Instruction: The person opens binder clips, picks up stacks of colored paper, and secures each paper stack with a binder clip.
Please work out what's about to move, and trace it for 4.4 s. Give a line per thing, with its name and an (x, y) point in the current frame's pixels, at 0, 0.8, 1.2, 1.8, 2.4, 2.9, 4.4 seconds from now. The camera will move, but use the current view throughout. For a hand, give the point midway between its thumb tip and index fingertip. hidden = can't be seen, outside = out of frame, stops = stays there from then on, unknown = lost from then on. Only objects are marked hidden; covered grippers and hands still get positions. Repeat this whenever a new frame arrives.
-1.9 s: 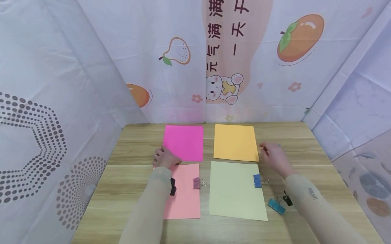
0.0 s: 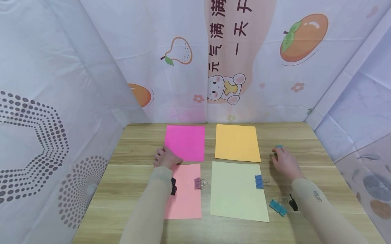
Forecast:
teal binder clip: (279, 148) (277, 152) (278, 153) (279, 154) (277, 156) (275, 155) (274, 158)
right hand: (273, 155) (279, 151) (280, 152) (287, 154) (285, 157) (280, 161) (279, 161)

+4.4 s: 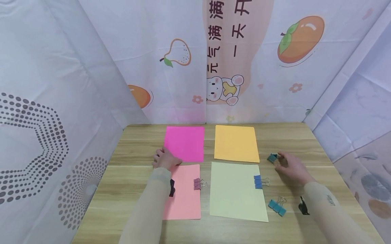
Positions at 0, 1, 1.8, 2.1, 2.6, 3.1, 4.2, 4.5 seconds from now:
hot pink paper stack: (184, 144) (184, 144) (184, 144) (184, 144) (187, 142) (194, 142) (186, 136) (180, 133)
teal binder clip: (272, 158) (273, 157) (271, 155) (269, 154) (268, 155) (268, 157) (257, 155) (253, 155)
left hand: (170, 155) (170, 155) (170, 155) (170, 155) (172, 156) (174, 156) (168, 148) (164, 148)
right hand: (277, 161) (277, 162) (276, 160) (275, 160) (272, 160) (272, 163) (262, 161) (258, 160)

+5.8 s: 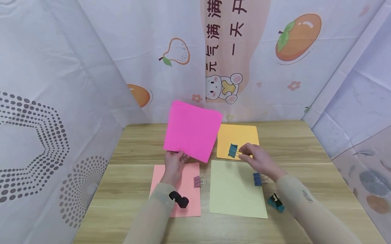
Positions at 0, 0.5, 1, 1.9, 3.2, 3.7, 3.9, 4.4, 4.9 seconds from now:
hot pink paper stack: (193, 131) (198, 133) (200, 135) (204, 137) (200, 136) (195, 135) (191, 135) (186, 137) (185, 143)
teal binder clip: (233, 150) (229, 149) (228, 149) (226, 150) (221, 145) (215, 143) (212, 141) (206, 141) (204, 143)
left hand: (180, 149) (184, 151) (186, 152) (188, 154) (187, 155) (183, 155) (181, 155) (177, 155) (175, 155)
right hand: (239, 156) (235, 155) (234, 154) (232, 154) (230, 148) (234, 151) (237, 152) (245, 153) (252, 154)

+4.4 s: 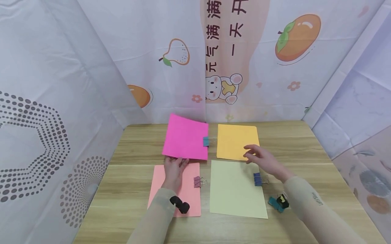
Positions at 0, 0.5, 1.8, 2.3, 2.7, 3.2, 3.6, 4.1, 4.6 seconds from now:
teal binder clip: (276, 204) (276, 204) (276, 204) (276, 204) (276, 204) (278, 203) (278, 202) (280, 201) (280, 197)
left hand: (177, 155) (175, 155) (180, 154) (186, 156) (188, 159) stops
right hand: (245, 153) (252, 154) (267, 172) (272, 186) (274, 195) (278, 197) (283, 202) (283, 199) (283, 197)

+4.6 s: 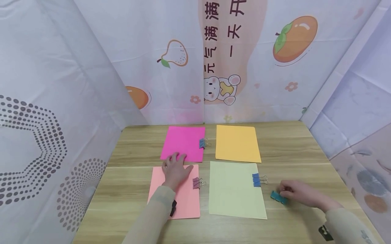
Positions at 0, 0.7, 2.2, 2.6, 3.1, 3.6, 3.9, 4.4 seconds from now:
teal binder clip: (279, 197) (278, 190) (276, 187) (275, 184) (278, 182) (279, 183) (279, 183) (277, 180)
right hand: (282, 197) (281, 191) (282, 189) (279, 187) stops

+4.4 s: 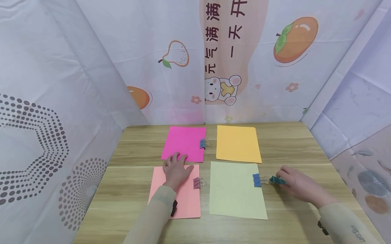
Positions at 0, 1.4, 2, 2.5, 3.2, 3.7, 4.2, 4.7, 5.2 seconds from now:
teal binder clip: (277, 180) (267, 168) stops
left hand: (188, 162) (189, 160) (212, 159) (221, 159) (225, 159) (225, 158) (230, 156) (228, 154) (223, 150)
right hand: (280, 185) (279, 175) stops

